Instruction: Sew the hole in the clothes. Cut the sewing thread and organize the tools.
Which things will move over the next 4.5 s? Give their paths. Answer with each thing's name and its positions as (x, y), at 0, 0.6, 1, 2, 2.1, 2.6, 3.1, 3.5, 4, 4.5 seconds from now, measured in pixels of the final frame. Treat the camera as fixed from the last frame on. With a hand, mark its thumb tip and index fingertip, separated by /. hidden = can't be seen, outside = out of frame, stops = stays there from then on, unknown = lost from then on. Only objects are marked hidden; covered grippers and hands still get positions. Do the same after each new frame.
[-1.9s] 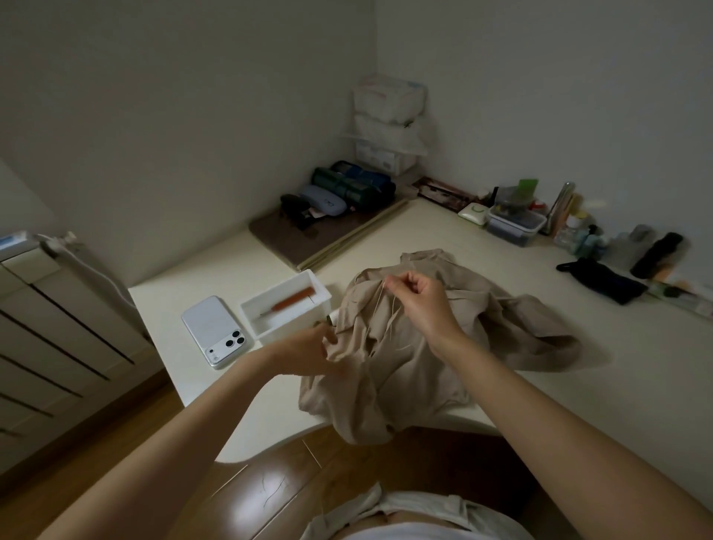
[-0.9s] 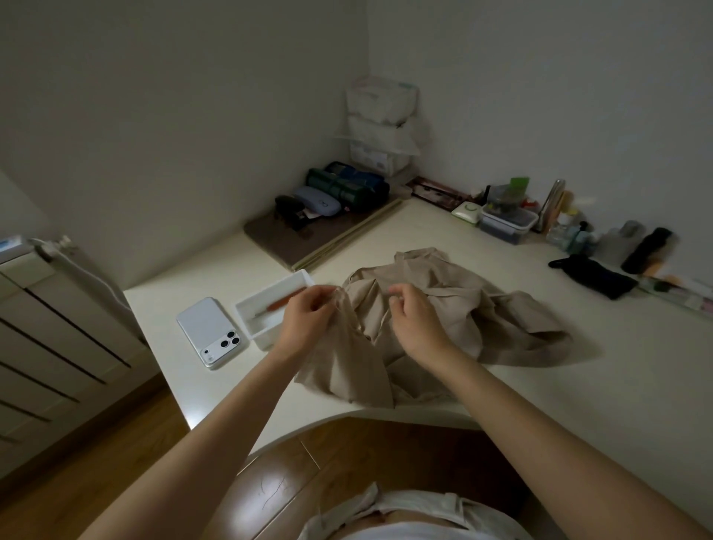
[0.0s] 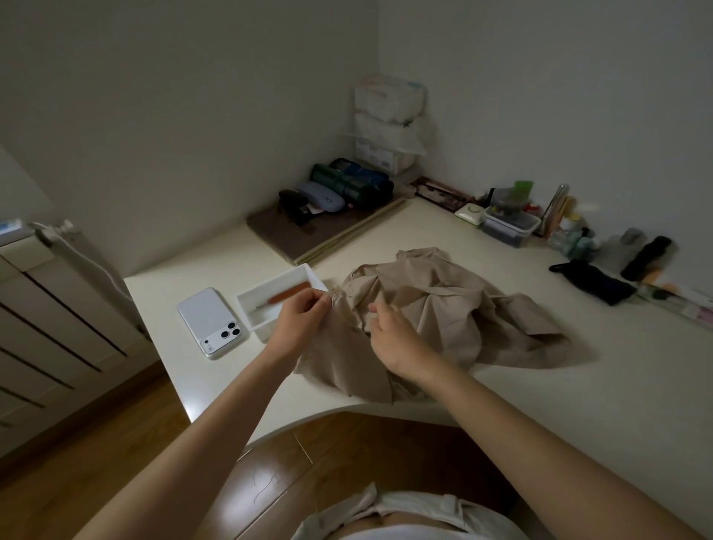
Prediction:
beige garment: (426, 323) (431, 325) (432, 326) (433, 324) (433, 324) (434, 322) (420, 342) (406, 337) (406, 337) (390, 335)
sewing needle with white thread: (371, 306) (354, 307) (349, 308) (345, 300) (345, 298) (339, 302) (350, 259) (368, 265) (383, 284) (326, 237)
left hand: (329, 293)/(336, 306) (336, 301)/(336, 304) (333, 310)/(336, 311) (332, 291)/(342, 305) (343, 296)/(355, 308) (349, 313)/(356, 319) (319, 362)/(324, 359) (315, 282)/(333, 297) (266, 284)/(280, 299) (329, 319)/(357, 304)
right hand: (368, 312)/(364, 297) (358, 307)/(355, 310) (353, 309)/(350, 317) (352, 307)/(354, 303) (351, 302)/(355, 295) (337, 302)/(334, 300) (353, 261)/(343, 263) (376, 260)/(364, 267) (385, 284)/(375, 291) (328, 234)/(319, 241)

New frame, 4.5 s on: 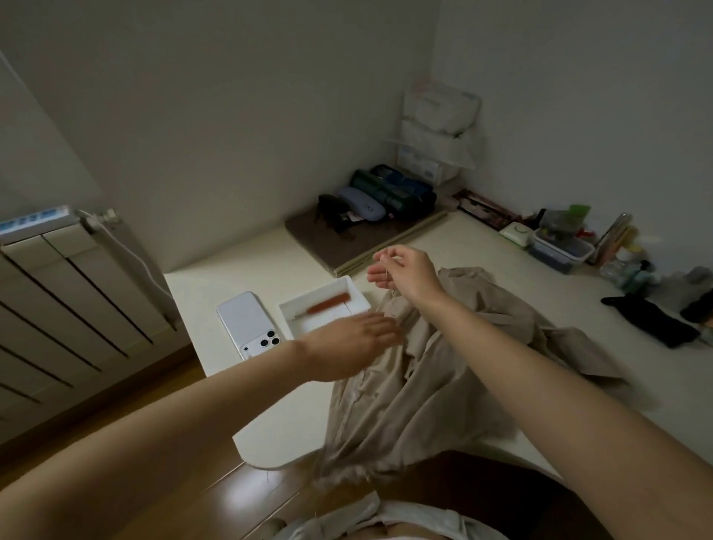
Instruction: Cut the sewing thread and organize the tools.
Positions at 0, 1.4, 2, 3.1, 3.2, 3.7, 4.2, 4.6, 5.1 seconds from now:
beige garment: (446, 367) (440, 318) (445, 324) (449, 326) (450, 326) (447, 333) stops
sewing needle with white thread: (381, 256) (331, 237) (360, 253) (380, 296) (382, 294) (434, 303) (406, 297) (431, 304) (404, 290)
left hand: (382, 344)/(411, 330) (319, 225)/(329, 232) (343, 303)/(346, 306) (383, 298)/(386, 301) (384, 296)/(386, 299) (382, 301)/(382, 305) (382, 303)/(382, 307) (377, 301)/(377, 307) (374, 300)/(373, 308)
right hand: (384, 254)/(374, 260) (349, 260)/(332, 264) (366, 258)/(356, 260) (377, 302)/(377, 289) (378, 301)/(379, 293) (434, 302)/(433, 311) (404, 299)/(401, 309) (435, 307)/(430, 309) (405, 289)/(406, 301)

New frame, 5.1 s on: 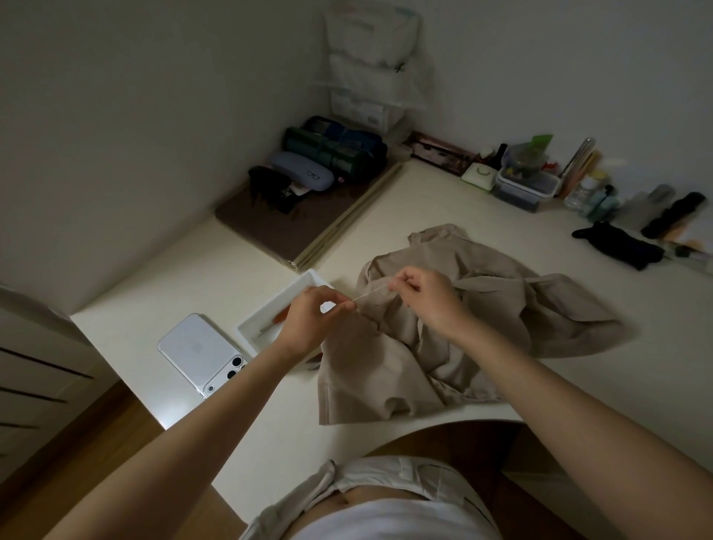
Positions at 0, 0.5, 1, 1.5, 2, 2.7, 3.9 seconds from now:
sewing needle with white thread: (389, 285) (411, 297) (365, 287) (433, 326) stops
red thread snips: hidden hidden hidden (320, 359) (341, 369) (333, 363) (312, 350)
left hand: (354, 300)/(354, 309) (348, 304)/(355, 314) (328, 344)/(328, 355) (309, 357)/(312, 368) (305, 370)/(306, 381) (299, 359)/(301, 371) (288, 336)/(292, 340)
right hand: (388, 280)/(391, 293) (413, 293)/(414, 305) (365, 293)/(361, 294) (349, 345)/(322, 337) (341, 366)/(335, 343) (339, 365)/(331, 355) (320, 348)/(321, 362)

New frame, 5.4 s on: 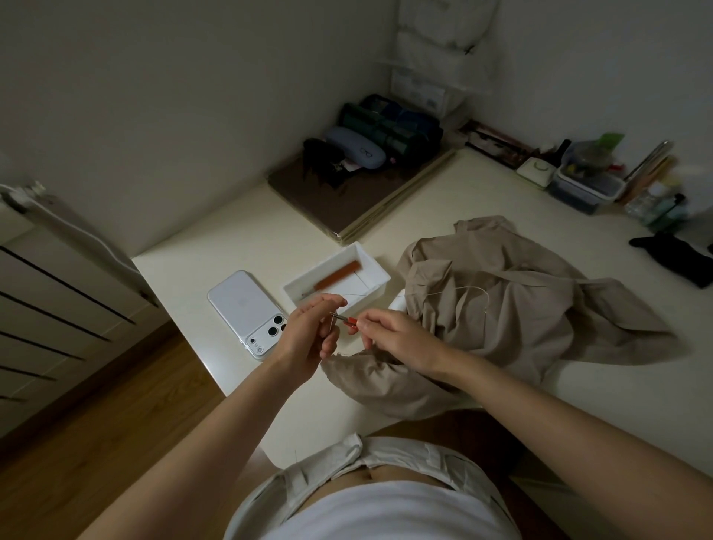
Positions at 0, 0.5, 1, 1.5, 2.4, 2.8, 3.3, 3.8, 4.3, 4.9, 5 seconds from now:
beige garment: (488, 314) (486, 316) (487, 315) (487, 314) (503, 304) stops
sewing needle with white thread: (485, 308) (485, 308) (485, 308) (485, 308) (485, 308) (463, 292) (437, 271) (465, 264) hidden hidden hidden
red thread snips: (349, 322) (350, 333) (352, 338) (394, 360) (457, 334) (435, 308) (455, 249) (477, 244) (479, 305) (434, 297) (430, 300)
left hand: (342, 304)/(344, 310) (348, 314)/(348, 323) (350, 315)/(348, 326) (345, 343)/(338, 353) (365, 361)/(369, 354) (362, 359)/(361, 359) (350, 342)/(347, 349) (346, 339)/(354, 341) (409, 297)/(398, 287) (399, 305)/(391, 304) (398, 305)/(390, 305)
right hand: (354, 320)/(358, 339) (354, 332)/(349, 340) (353, 337)/(349, 340) (377, 401)/(376, 357) (442, 334)/(439, 318) (429, 311)/(427, 302) (431, 258)/(421, 266) (462, 266)/(450, 259) (459, 318)/(464, 325) (425, 299)/(423, 306) (420, 305)/(419, 312)

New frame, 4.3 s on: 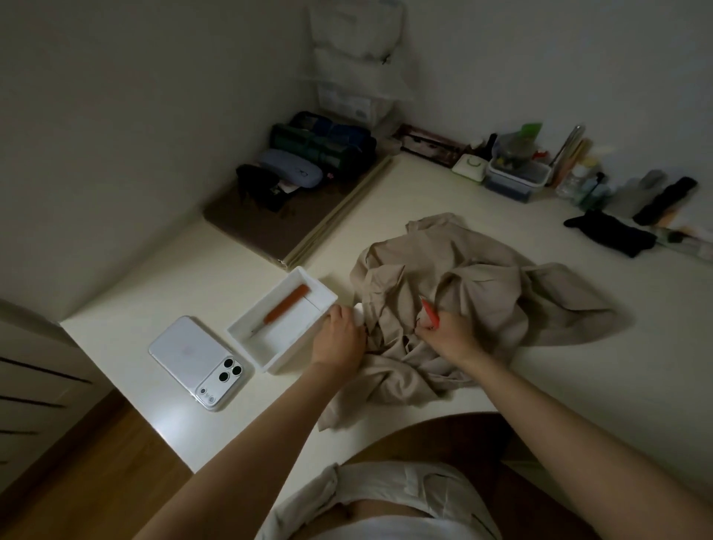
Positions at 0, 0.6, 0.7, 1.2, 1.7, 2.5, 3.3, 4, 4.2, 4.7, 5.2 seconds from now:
red thread snips: (429, 314) (380, 315) (377, 319) (370, 320) (376, 317) (311, 292) (289, 241) (281, 281) (288, 302) (295, 312) (295, 312)
white thread spool: (359, 314) (350, 327) (350, 328) (355, 332) (357, 326) (278, 280) (280, 323) (281, 331) (280, 332) hidden hidden
left hand: (361, 316)/(350, 306) (351, 326)/(344, 326) (350, 327)/(343, 328) (367, 347)/(351, 338) (367, 336)/(349, 329) (289, 290)/(268, 282) (272, 339)/(264, 323) (268, 336)/(270, 315) (262, 340)/(268, 313) (289, 340)/(292, 320) (287, 340)/(287, 341)
right hand: (415, 327)/(420, 335) (374, 317)/(374, 324) (371, 323)/(371, 330) (367, 325)/(368, 335) (366, 320)/(364, 329) (295, 309)/(298, 315) (277, 251)/(278, 262) (277, 277)/(281, 294) (288, 303)/(290, 302) (291, 355)/(304, 337) (295, 306)/(296, 311)

